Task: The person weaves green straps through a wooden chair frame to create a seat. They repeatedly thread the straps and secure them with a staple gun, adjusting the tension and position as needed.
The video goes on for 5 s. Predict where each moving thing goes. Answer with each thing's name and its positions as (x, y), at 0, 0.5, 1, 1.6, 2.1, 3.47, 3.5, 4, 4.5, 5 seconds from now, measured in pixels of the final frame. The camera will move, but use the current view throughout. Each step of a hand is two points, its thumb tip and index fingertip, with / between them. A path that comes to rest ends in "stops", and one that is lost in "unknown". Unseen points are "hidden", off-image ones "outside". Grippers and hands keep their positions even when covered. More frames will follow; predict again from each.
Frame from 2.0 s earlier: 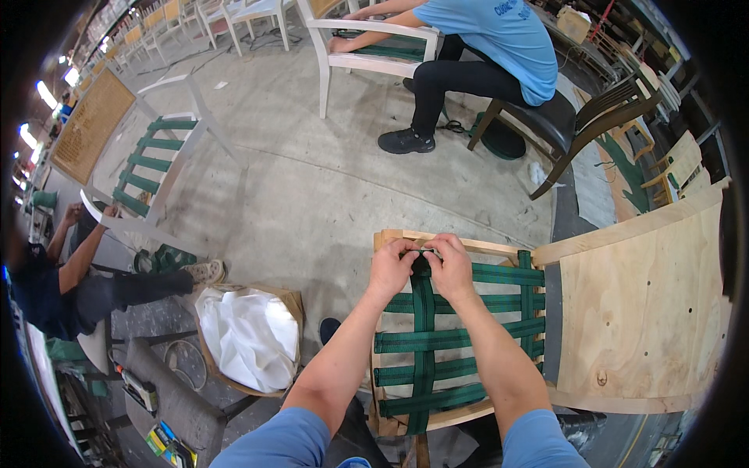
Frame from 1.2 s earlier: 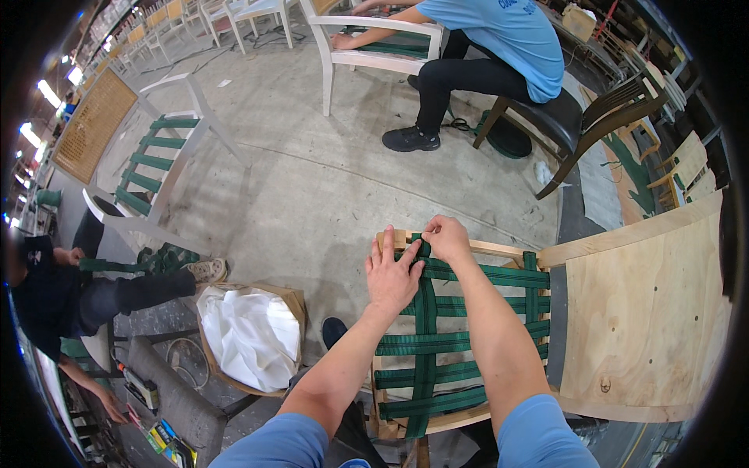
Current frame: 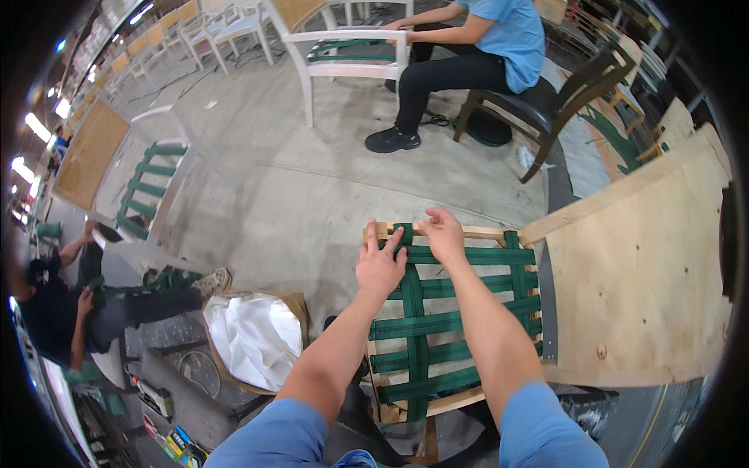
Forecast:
grey pneumatic staple gun: hidden (586, 435) (585, 439) (522, 296) (436, 240) (425, 239) (425, 240) (430, 242) (447, 249) (590, 444)
green webbing strap: (413, 310) (418, 335) (409, 334) (419, 312) (420, 318) (423, 324) (422, 324) (421, 324) (421, 322) (426, 343)
left hand: (402, 250)/(400, 228) (397, 241)/(394, 219) (387, 248)/(382, 226) (408, 245)/(404, 224) (407, 247)/(404, 226) (402, 246)/(402, 231) (402, 246)/(402, 231) (402, 246)/(400, 231) (402, 244)/(399, 224) (409, 240)/(402, 218)
right hand: (420, 219)/(427, 210) (580, 438)/(580, 437) (589, 434)/(598, 432) (515, 289)/(517, 277) (414, 214)/(420, 219) (402, 218)/(409, 223) (402, 219)/(409, 223) (406, 219)/(411, 224) (428, 222)/(435, 227) (606, 428)/(605, 426)

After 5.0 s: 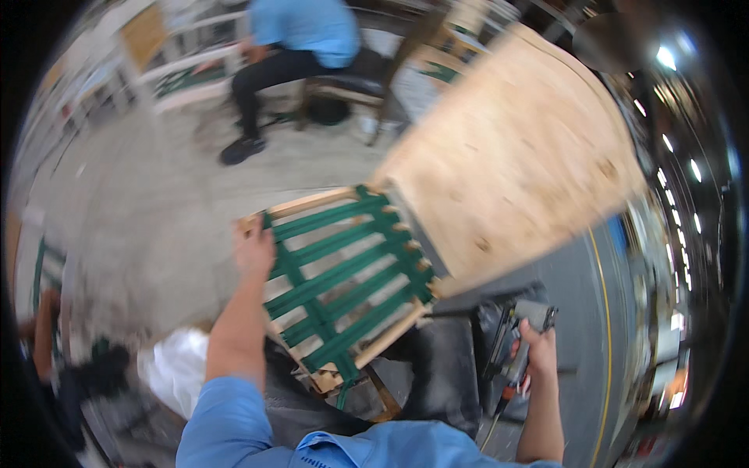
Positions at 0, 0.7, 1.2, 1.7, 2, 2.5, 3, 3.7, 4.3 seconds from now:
grey pneumatic staple gun: (517, 339) (510, 337) (515, 345) (512, 355) stops
green webbing strap: (314, 310) (314, 310) (314, 310) (314, 310) (329, 343) (344, 358) (336, 354) (331, 343) (329, 341)
left hand: (269, 230)/(258, 215) (285, 338)/(291, 334) (298, 328)/(296, 329) (308, 349)/(302, 349) (338, 356)/(335, 350) (358, 370)/(355, 378) (361, 387)/(352, 387) (339, 357)/(327, 323) (336, 352)/(330, 321)
right hand: (522, 320)/(521, 319) (524, 314)/(517, 320) (527, 345)/(526, 343) (502, 367)/(501, 360) (480, 373)/(479, 364) (363, 353)/(359, 351) (329, 353)/(331, 363) (334, 363)/(335, 360) (339, 353)/(342, 348)

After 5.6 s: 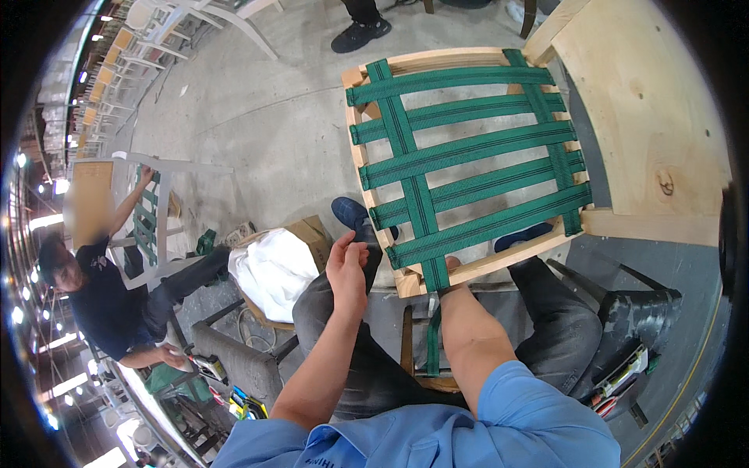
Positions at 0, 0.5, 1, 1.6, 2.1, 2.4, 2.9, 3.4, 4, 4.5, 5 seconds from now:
grey pneumatic staple gun: (626, 372) (626, 372) (626, 372) (626, 372) (626, 372) (618, 369) (640, 394) (487, 327) (478, 315) (472, 315) (485, 334)
green webbing strap: (435, 275) (433, 298) (429, 298) (436, 302) (417, 266) (420, 263) (453, 260) (473, 258) stops
left hand: (356, 244)/(359, 233) (397, 230)/(409, 231) (400, 229)/(412, 230) (412, 229)/(424, 232) (407, 214)/(419, 217) (408, 211)/(420, 216) (421, 219)/(434, 222) (440, 215)/(452, 220) (446, 212)/(458, 218) (447, 210)/(459, 216) (448, 217)/(458, 223)
right hand: (436, 221)/(419, 229) (438, 222)/(423, 230) (436, 213)/(423, 222) (433, 218)/(428, 228) (587, 336)/(581, 334) (621, 364)/(620, 371) (647, 378)/(647, 378) (463, 317)/(475, 310) (455, 312)/(469, 299) (449, 312)/(460, 301) (465, 336)/(474, 328)

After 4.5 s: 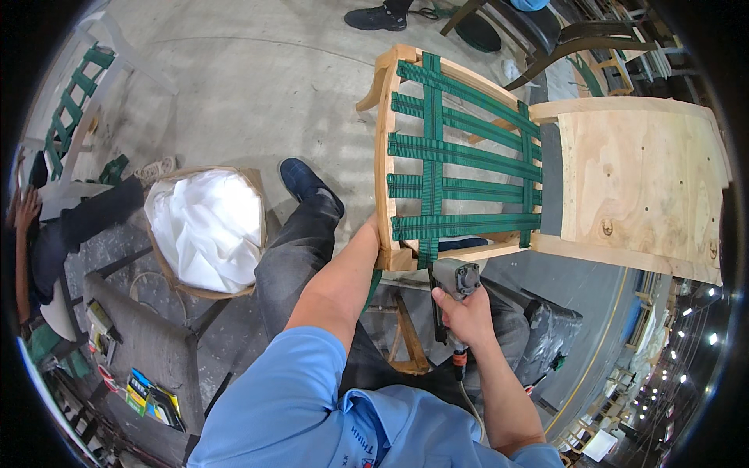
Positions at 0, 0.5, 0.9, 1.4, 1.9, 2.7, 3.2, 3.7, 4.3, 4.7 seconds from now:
grey pneumatic staple gun: (453, 297) (468, 314) (513, 359) (509, 373) (500, 359) (456, 290) (451, 289) (481, 313) (545, 372) (550, 359)
green webbing strap: (427, 253) (424, 252) (404, 244) (391, 245) (406, 259) (404, 247) (403, 249) (401, 252) (399, 253) (395, 248)
left hand: (413, 205)/(421, 214) (412, 211)/(418, 220) (356, 239)/(346, 242) (413, 272)/(394, 252) (426, 260)/(429, 266) (428, 218)/(432, 230) (429, 217)/(432, 227) (432, 223)/(434, 233) (421, 277)/(413, 260) (422, 279)/(408, 252)
right hand: (435, 292)/(443, 284) (454, 313)/(457, 308) (505, 353)/(505, 346) (503, 368)/(501, 360) (493, 354)/(490, 346) (442, 281)/(447, 280) (433, 283)/(441, 278) (477, 298)/(476, 294) (561, 362)/(553, 359) (547, 363)/(541, 366)

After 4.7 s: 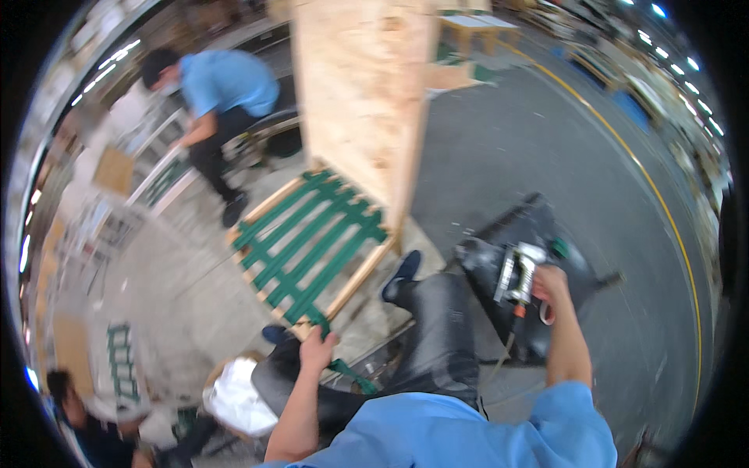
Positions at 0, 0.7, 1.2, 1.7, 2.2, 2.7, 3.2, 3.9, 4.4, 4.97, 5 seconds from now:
red-handled scissors: (547, 309) (560, 294) (354, 305) (345, 306) (339, 312) (501, 257) (544, 302) stops
green webbing strap: (321, 329) (311, 349) (311, 342) (311, 342) (311, 343) (340, 334) (350, 324) (353, 360) (355, 353) (344, 323) (344, 325)
left hand: (333, 332)/(319, 325) (296, 326)/(310, 326) (286, 314)/(299, 311) (288, 313)/(301, 311) (287, 319)/(300, 314) (336, 325)/(339, 318) (353, 312)/(345, 306) (350, 322)/(349, 320) (351, 323)/(350, 321) (346, 312)/(343, 310) (345, 313)/(342, 310)
right hand: (532, 266)/(532, 274) (557, 283)/(557, 277) (369, 313)/(358, 294) (358, 307)/(338, 301) (351, 314)/(334, 309) (495, 268)/(509, 254) (511, 311)/(509, 310) (392, 406)/(389, 407) (391, 397)/(385, 397) (384, 260)/(405, 246) (389, 250)/(415, 235)

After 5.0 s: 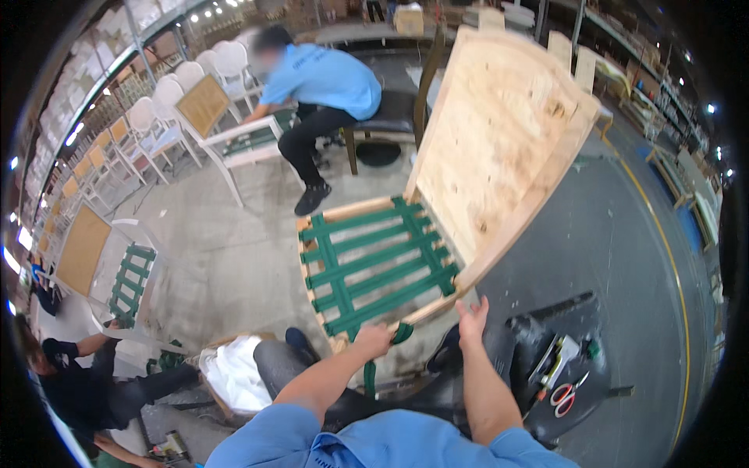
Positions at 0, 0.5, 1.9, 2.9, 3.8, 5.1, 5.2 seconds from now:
green webbing strap: (382, 351) (375, 368) (391, 342) (384, 324) (383, 318) (374, 293) (372, 293)
unpainted wooden chair frame: (442, 236) (435, 256) stops
left hand: (392, 342)/(389, 338) (373, 369)/(369, 362) (387, 320)/(381, 313) (378, 296)/(377, 294) (372, 285)/(371, 280) (356, 250)/(356, 240) (357, 250)/(354, 242)
right hand: (457, 301)/(483, 295) (457, 303)/(470, 301) (405, 360)/(411, 353) (387, 328)/(384, 342) (390, 343)/(390, 345) (377, 334)/(374, 337) (379, 343)/(376, 347)

